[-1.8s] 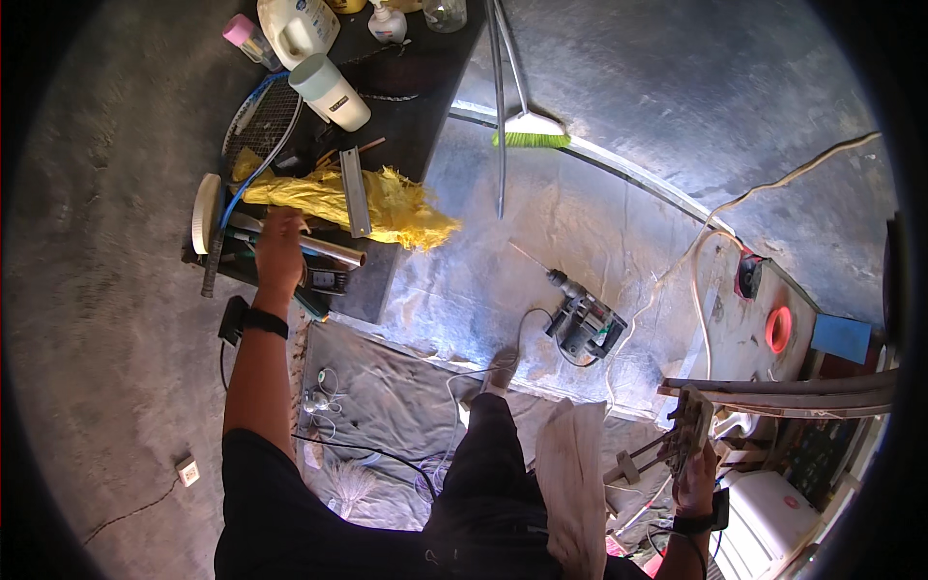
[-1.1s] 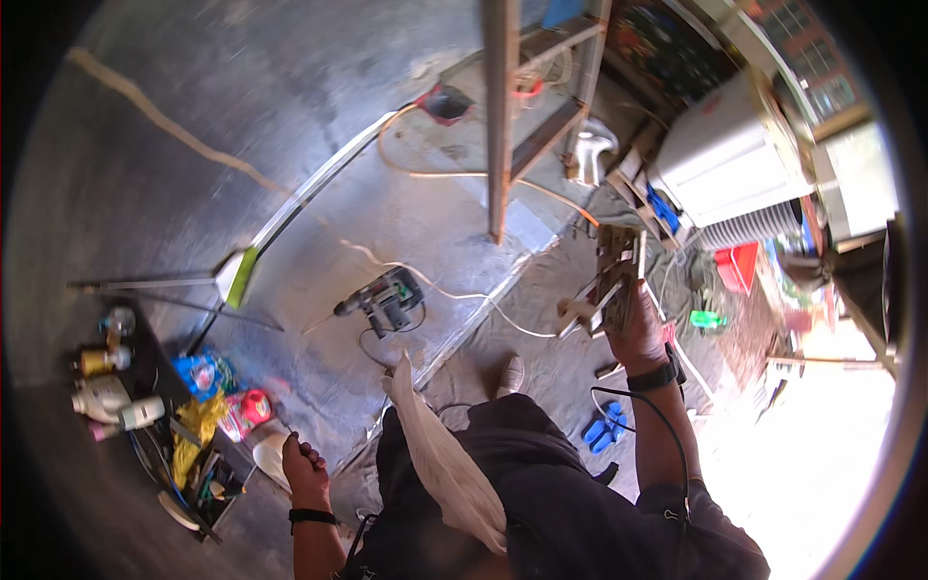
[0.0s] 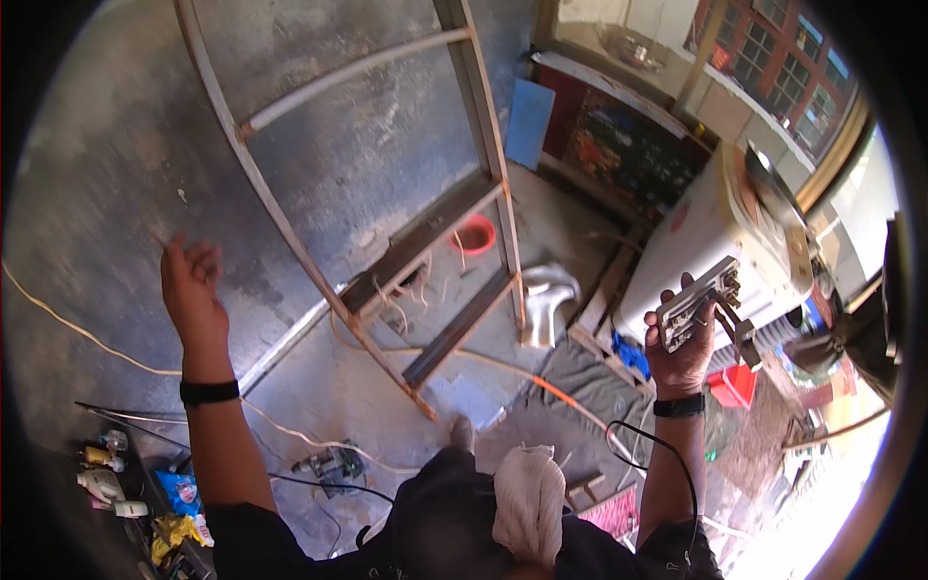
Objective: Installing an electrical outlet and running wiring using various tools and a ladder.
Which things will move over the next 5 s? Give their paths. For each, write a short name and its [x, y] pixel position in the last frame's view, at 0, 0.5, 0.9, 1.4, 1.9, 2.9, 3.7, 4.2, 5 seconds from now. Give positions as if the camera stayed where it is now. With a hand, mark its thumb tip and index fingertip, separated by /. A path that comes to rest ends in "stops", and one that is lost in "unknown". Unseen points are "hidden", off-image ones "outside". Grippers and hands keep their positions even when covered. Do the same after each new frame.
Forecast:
white ceramic knife switch: [699, 303] [562, 53] outside outside outside outside outside outside outside
left hand: [173, 243]/[188, 233] [197, 112]/[208, 109] [161, 160]/[185, 164] [183, 214]/[202, 201] unknown
right hand: [715, 300]/[684, 273] [575, 44]/[542, 35] outside outside outside outside outside outside outside

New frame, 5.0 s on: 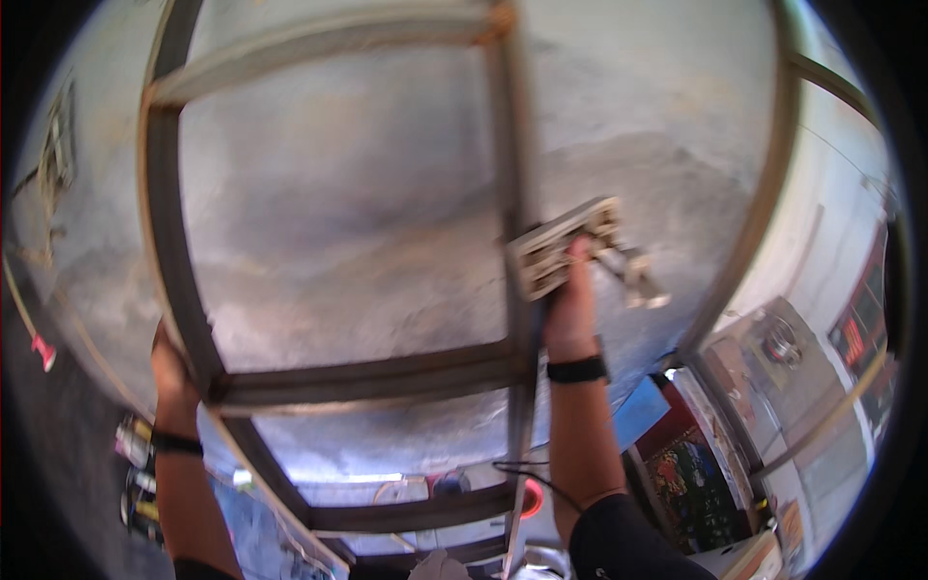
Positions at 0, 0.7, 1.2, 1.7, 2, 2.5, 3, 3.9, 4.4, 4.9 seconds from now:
white ceramic knife switch: [566, 248] [598, 235] [606, 148] [603, 39] [393, 2] outside outside [358, 14] [346, 21] [347, 24]
short pencil: hidden hidden [201, 347] [221, 360] [197, 358] [187, 345] outside hidden hidden hidden
left hand: [167, 316]/[190, 307] [170, 317]/[190, 308] [202, 352]/[224, 348] [226, 369]/[238, 365] [217, 377]/[226, 372] [194, 345]/[205, 345] outside outside [208, 2]/[209, 4] [206, 5]/[208, 9]
right hand: [584, 241]/[551, 221] [611, 229]/[569, 211] [650, 247]/[631, 250] [637, 2]/[597, 17] outside/[359, 34] outside/[340, 12] [338, 15]/[347, 21] [330, 26]/[337, 33] [322, 34]/[326, 40] [321, 39]/[326, 43]

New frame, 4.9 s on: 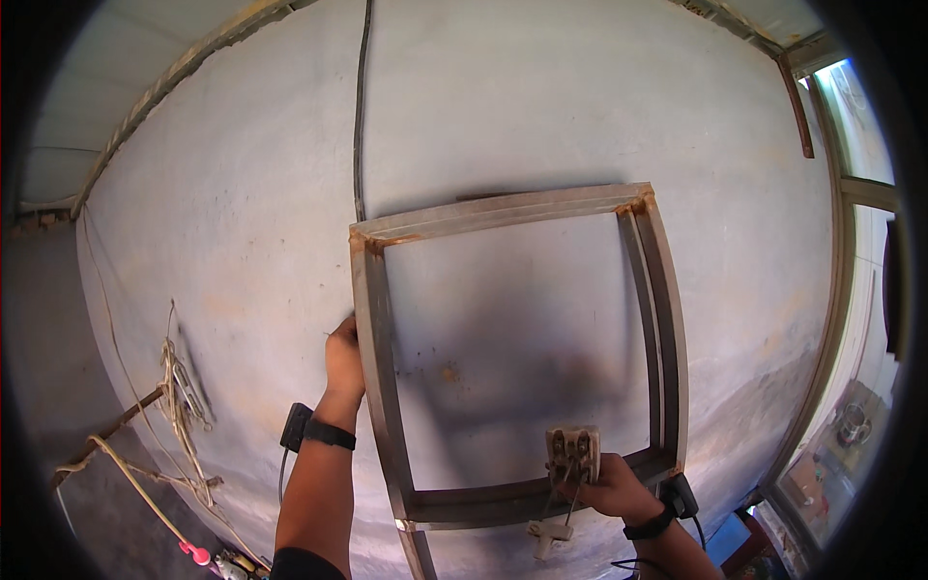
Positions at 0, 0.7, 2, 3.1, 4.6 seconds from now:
white ceramic knife switch: [573, 460] [575, 457] [577, 458] [573, 467] [708, 480]
short pencil: hidden [332, 334] [327, 354] [410, 381] hidden
black cable with stripped ends: [358, 196] [363, 198] [343, 270] [388, 252] [348, 288]
left hand: [374, 332]/[374, 331] [378, 335]/[376, 332] [341, 356]/[342, 361] [409, 402]/[394, 368] [400, 543]/[413, 537]
right hand: [563, 489]/[557, 472] [564, 485]/[558, 469] [566, 486]/[559, 469] [563, 495]/[558, 480] [718, 476]/[696, 468]

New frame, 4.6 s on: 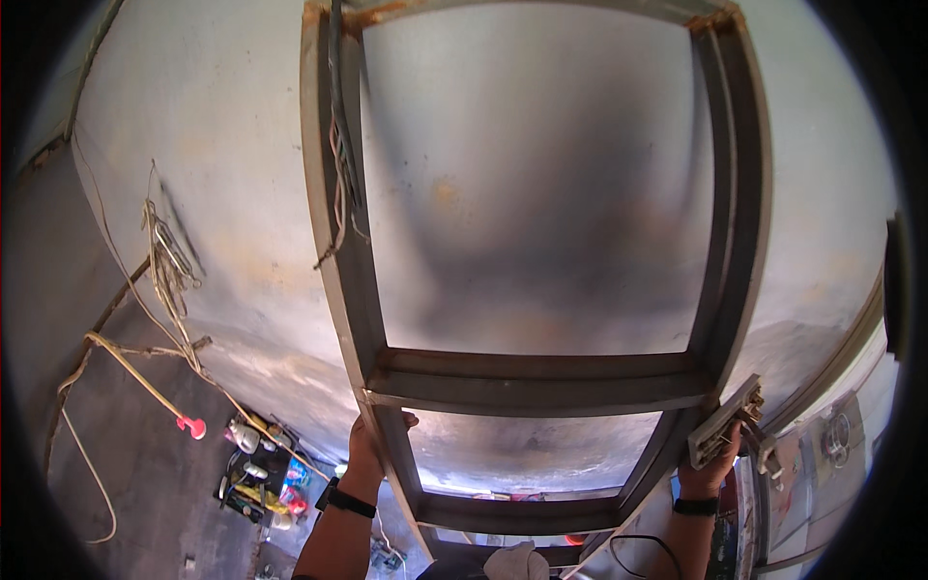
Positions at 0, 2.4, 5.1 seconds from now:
white ceramic knife switch: [728, 422] [674, 498] hidden
right hand: [740, 422]/[720, 399] [677, 505]/[680, 477] unknown

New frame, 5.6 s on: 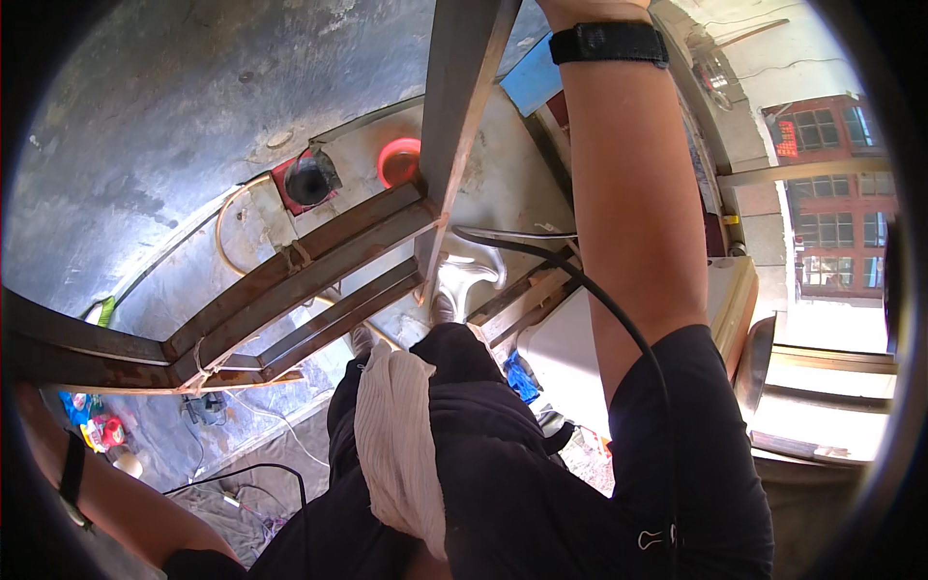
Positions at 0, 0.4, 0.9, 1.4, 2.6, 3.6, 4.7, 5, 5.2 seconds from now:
white ceramic knife switch: hidden hidden outside outside [590, 23] [615, 32] hidden hidden hidden
rusty metal ladder: [304, 275] [304, 275] [304, 275] [159, 6] hidden hidden hidden [179, 33] [179, 33]

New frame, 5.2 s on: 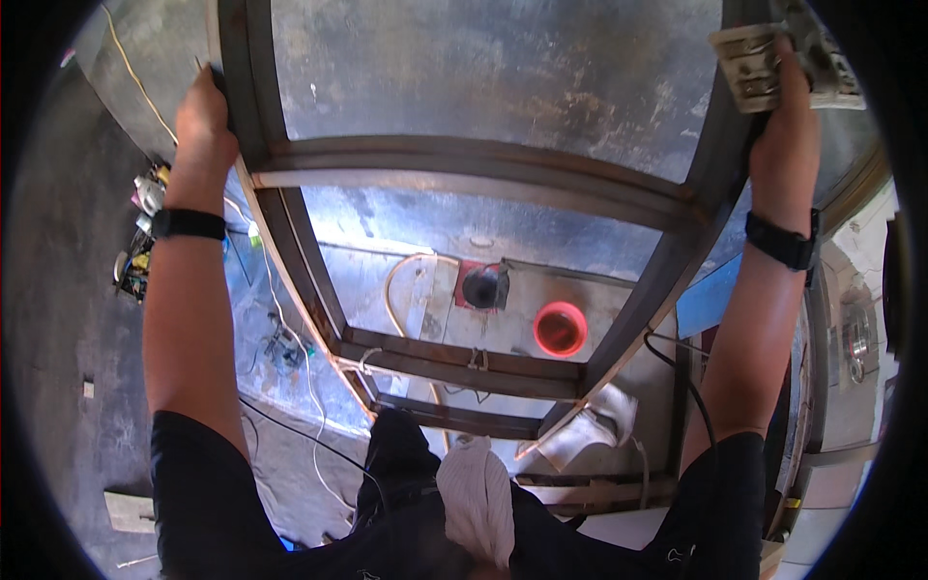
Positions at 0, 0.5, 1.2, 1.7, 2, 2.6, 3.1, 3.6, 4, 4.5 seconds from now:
white ceramic knife switch: [776, 65] [757, 84] [797, 200] hidden hidden hidden hidden hidden hidden hidden
left hand: [211, 65]/[237, 65] [216, 67]/[242, 60] [242, 118]/[273, 110] [271, 142]/[296, 138] outside unknown
right hand: [784, 100]/[771, 38] [780, 93]/[778, 64] [774, 187]/[778, 167] unknown

